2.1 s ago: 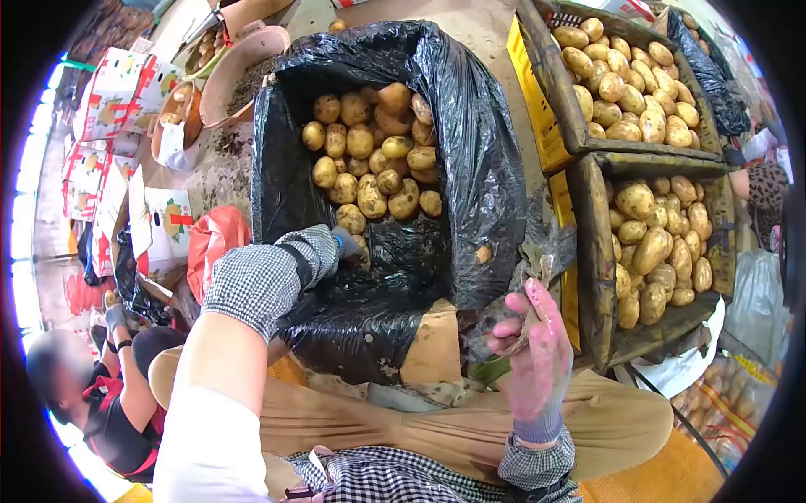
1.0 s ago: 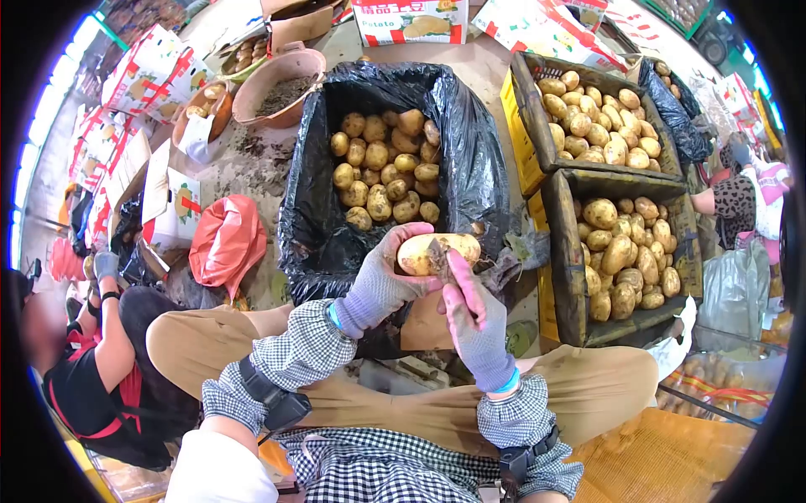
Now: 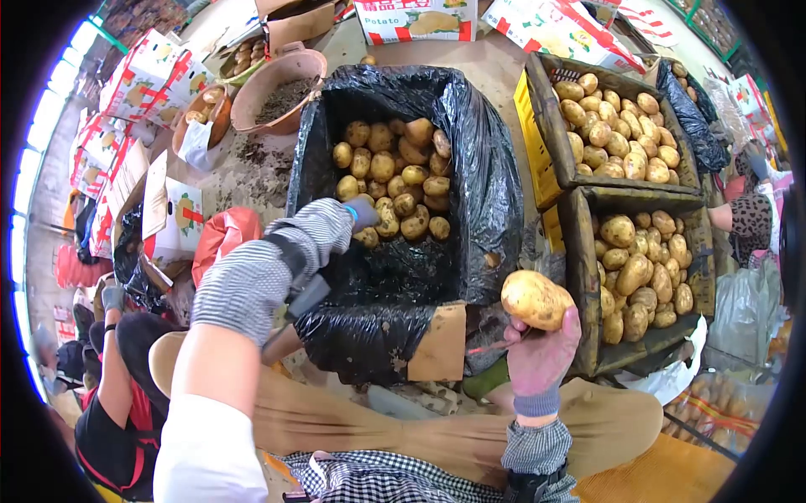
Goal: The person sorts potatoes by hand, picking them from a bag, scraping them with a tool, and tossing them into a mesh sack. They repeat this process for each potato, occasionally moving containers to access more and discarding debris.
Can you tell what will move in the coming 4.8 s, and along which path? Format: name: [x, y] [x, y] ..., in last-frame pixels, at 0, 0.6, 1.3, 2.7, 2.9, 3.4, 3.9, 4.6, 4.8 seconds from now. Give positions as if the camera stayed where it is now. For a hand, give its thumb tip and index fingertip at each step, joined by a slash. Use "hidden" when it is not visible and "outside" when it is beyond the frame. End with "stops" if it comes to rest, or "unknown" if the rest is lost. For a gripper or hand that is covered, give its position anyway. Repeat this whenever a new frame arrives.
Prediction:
small scraping knife: hidden hidden hidden [601, 241] [473, 246] [407, 270] [406, 288] [405, 314] [426, 297]
long yellow potato: [538, 301] [524, 285] [622, 370] hidden hidden hidden hidden hidden hidden
oval muddy potato: [365, 234] [372, 197] [377, 222] [377, 259] [385, 252] [412, 273] [408, 268] [425, 282] [428, 277]
left hand: [377, 221]/[372, 213] [377, 212]/[376, 176] [331, 218]/[360, 207] [320, 255]/[360, 244] [326, 247]/[363, 237] [353, 257]/[396, 255] [360, 263]/[406, 257] [381, 276]/[427, 272] [382, 273]/[423, 266]
right hand: [579, 308]/[552, 288] [562, 293]/[538, 275] [651, 406]/[636, 357] [578, 301]/[619, 240] [471, 275]/[493, 232] [421, 306]/[424, 265] [425, 328]/[427, 283] [437, 339]/[427, 305] [438, 337]/[433, 300]

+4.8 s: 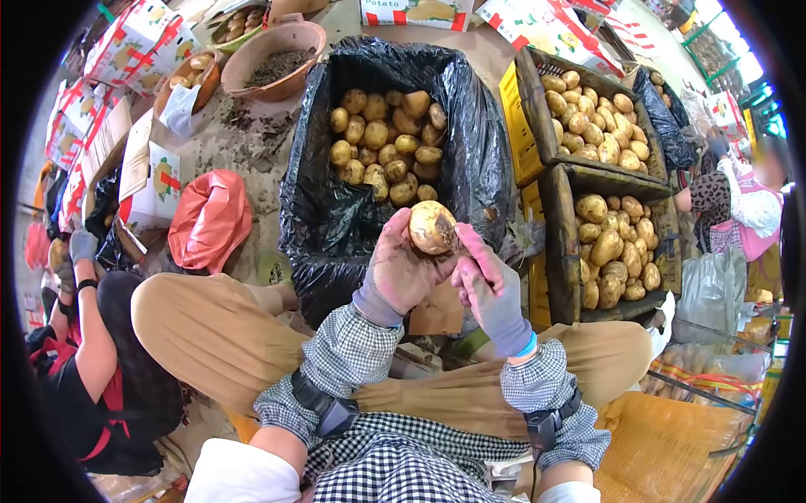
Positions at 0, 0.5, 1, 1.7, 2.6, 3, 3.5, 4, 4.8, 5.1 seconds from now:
small scraping knife: [448, 231] [439, 233] [471, 220] [472, 222] [462, 229] [468, 229] [445, 240] [424, 256] [514, 219] [530, 217]
oval muddy potato: [432, 228] [425, 241] [429, 236] [441, 241] [440, 244] [442, 248] [430, 246] [441, 246] [462, 246] [457, 246]
left hand: [401, 213]/[439, 209] [395, 218]/[423, 218] [402, 211]/[425, 210] [411, 228]/[426, 217] [408, 224]/[445, 222] [408, 228]/[449, 226] [399, 233]/[436, 227] unknown
right hand: [460, 269]/[454, 235] [456, 270]/[452, 237] [482, 255]/[479, 221] [475, 260]/[479, 226] [469, 274]/[472, 240] [475, 268]/[483, 232] [456, 277]/[451, 250] [453, 288]/[441, 260] [518, 253]/[526, 219] [526, 251]/[527, 219]

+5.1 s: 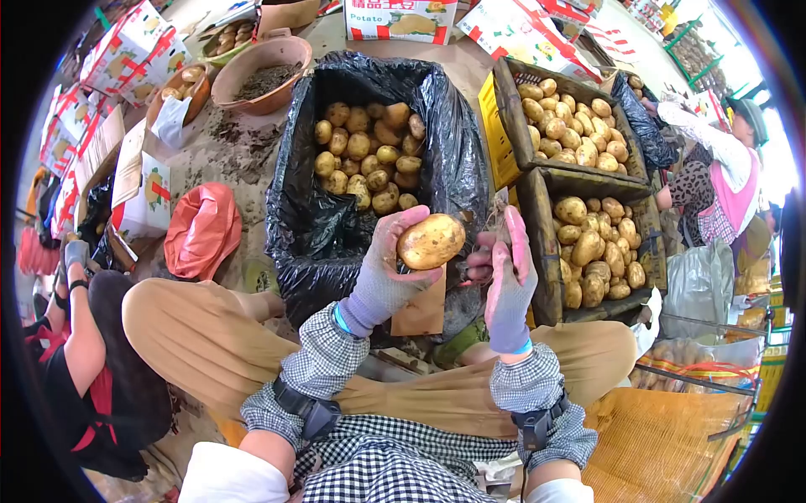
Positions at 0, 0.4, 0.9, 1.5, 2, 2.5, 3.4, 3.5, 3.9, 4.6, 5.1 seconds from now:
small scraping knife: [500, 211] [483, 219] [548, 225] [553, 227] [529, 216] [451, 217] [447, 214] [445, 214] [450, 209] [429, 211] [415, 228]
oval muddy potato: [431, 241] [507, 241] hidden hidden hidden hidden hidden hidden hidden hidden hidden
large speckled potato: [359, 192] [359, 192] [358, 200] [356, 200] [399, 172] [420, 243] [409, 238] [413, 237] [417, 234] [409, 240] [406, 241]
left hand: [440, 272]/[419, 210] [446, 246]/[455, 203] [366, 182]/[360, 169] [372, 213]/[357, 193] [393, 157]/[419, 149] [435, 275]/[423, 216] [425, 267]/[400, 202] [427, 267]/[397, 195] [389, 232]/[405, 204] [401, 246]/[400, 209] [388, 237]/[395, 212]
right hand: [497, 243]/[497, 215] [539, 237]/[505, 229] [582, 243]/[555, 226] [584, 246]/[557, 234] [536, 248]/[537, 220] [461, 248]/[460, 219] [454, 240]/[453, 214] [454, 238]/[452, 215] [465, 230]/[458, 213] [449, 243]/[444, 209] [435, 257]/[431, 229]

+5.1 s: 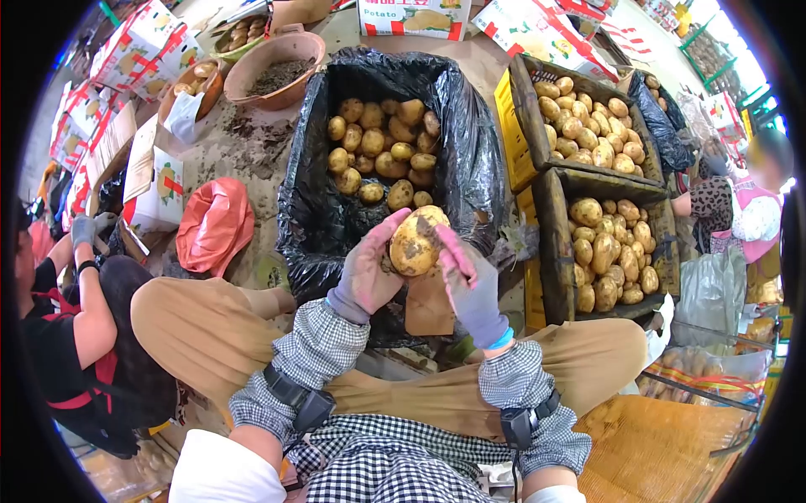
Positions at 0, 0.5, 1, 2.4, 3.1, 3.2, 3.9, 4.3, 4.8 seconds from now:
small scraping knife: [427, 229] [407, 246] [470, 216] hidden hidden [483, 200] [486, 212] [473, 219] [472, 228]
large speckled potato: [418, 241] [410, 236] [434, 236] [469, 235] [466, 237] [455, 244] [450, 243] [451, 257] [452, 266]
left hand: [400, 238]/[408, 212] [389, 229]/[396, 207] [438, 261]/[416, 209] [443, 273]/[424, 211] [430, 253]/[432, 216] [423, 247]/[434, 216] [428, 255]/[426, 213] [439, 255]/[429, 236] [444, 261]/[430, 246]
right hand: [447, 260]/[443, 231] [435, 281]/[421, 249] [476, 242]/[478, 218] [503, 237]/[470, 219] [492, 242]/[472, 220] [466, 264]/[470, 219] [466, 273]/[476, 228] [462, 272]/[470, 240] [470, 266]/[470, 251]

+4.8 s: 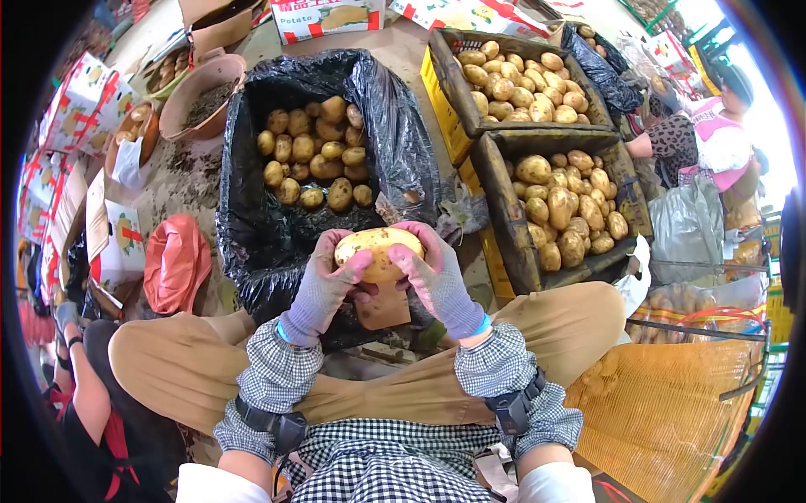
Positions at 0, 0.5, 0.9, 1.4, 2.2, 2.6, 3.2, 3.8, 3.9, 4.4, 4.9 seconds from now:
small scraping knife: [388, 211] [452, 201] [490, 196] [461, 174] [381, 211] [418, 192] hidden hidden hidden hidden hidden
large speckled potato: [378, 254] [555, 207] hidden hidden hidden hidden hidden hidden hidden hidden hidden
plump dirt-spotted potato: [340, 194] [341, 189] [342, 187] [344, 163] [368, 242] [367, 214] [466, 215] [466, 212] [473, 213] [548, 327] [738, 389]
small round potato: [311, 199] [311, 199] [311, 199] [311, 199] [311, 199] [311, 199] [328, 202] [344, 205] [346, 206] [378, 113] hidden
small round potato: [363, 195] [363, 195] [363, 195] [363, 195] [363, 195] [363, 195] [363, 195] [365, 193] [353, 181] [422, 65] hidden
left hand: [367, 251]/[356, 239] [352, 163]/[354, 147] [351, 200]/[336, 188] [327, 150]/[354, 149] [337, 223]/[369, 218] [363, 218]/[368, 192] [319, 205]/[319, 185] [363, 204]/[364, 184] [354, 190]/[356, 181] [401, 51]/[458, 89] unknown
right hand: [391, 250]/[395, 235] [567, 228]/[535, 206] [527, 209]/[500, 199] [467, 204]/[473, 185] [400, 242]/[394, 214] [428, 219]/[419, 203] [498, 199]/[455, 201] [496, 192]/[452, 198] [504, 194]/[458, 197] [560, 336]/[527, 299] [612, 466]/[609, 442]

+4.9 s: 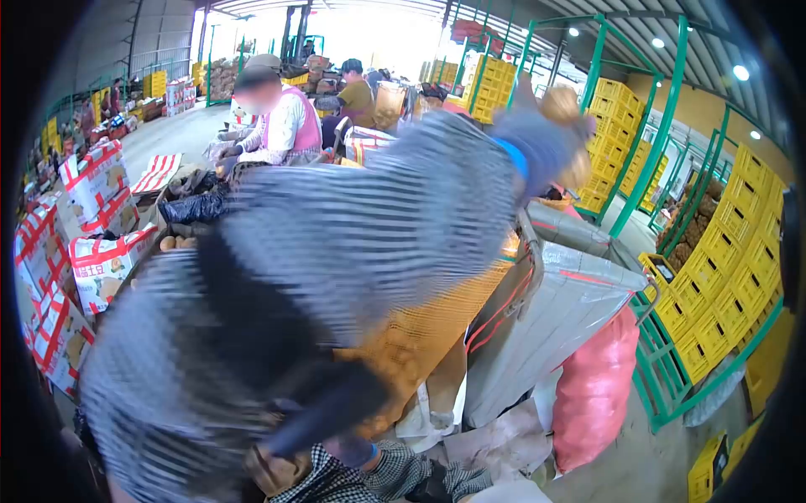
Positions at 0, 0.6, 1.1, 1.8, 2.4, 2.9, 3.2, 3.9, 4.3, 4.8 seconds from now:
small scraping knife: hidden hidden hidden [126, 368] [122, 386] [122, 382] [123, 362] hidden hidden [120, 423]
plump dirt-spotted potato: [225, 282] [389, 77] hidden hidden hidden hidden hidden hidden hidden hidden
round yellow potato: [121, 465] [121, 465] [121, 465] [121, 447] [124, 422] [127, 396] [125, 378] [280, 221] hidden hidden
mud-patched yellow potato: [141, 478] [141, 478] [141, 478] [141, 478] [141, 478] [141, 478] [135, 468] [110, 421] [107, 425] [121, 443]
left hand: [545, 130]/[530, 101] [69, 235]/[70, 227] unknown
right hand: [317, 387]/[301, 383] [411, 63]/[378, 79] [93, 283]/[92, 267] [129, 375]/[135, 372] [142, 419]/[129, 394] [137, 414]/[132, 383] [125, 390]/[141, 367] [263, 250]/[296, 202] [224, 299]/[227, 257] [129, 427]/[123, 414]

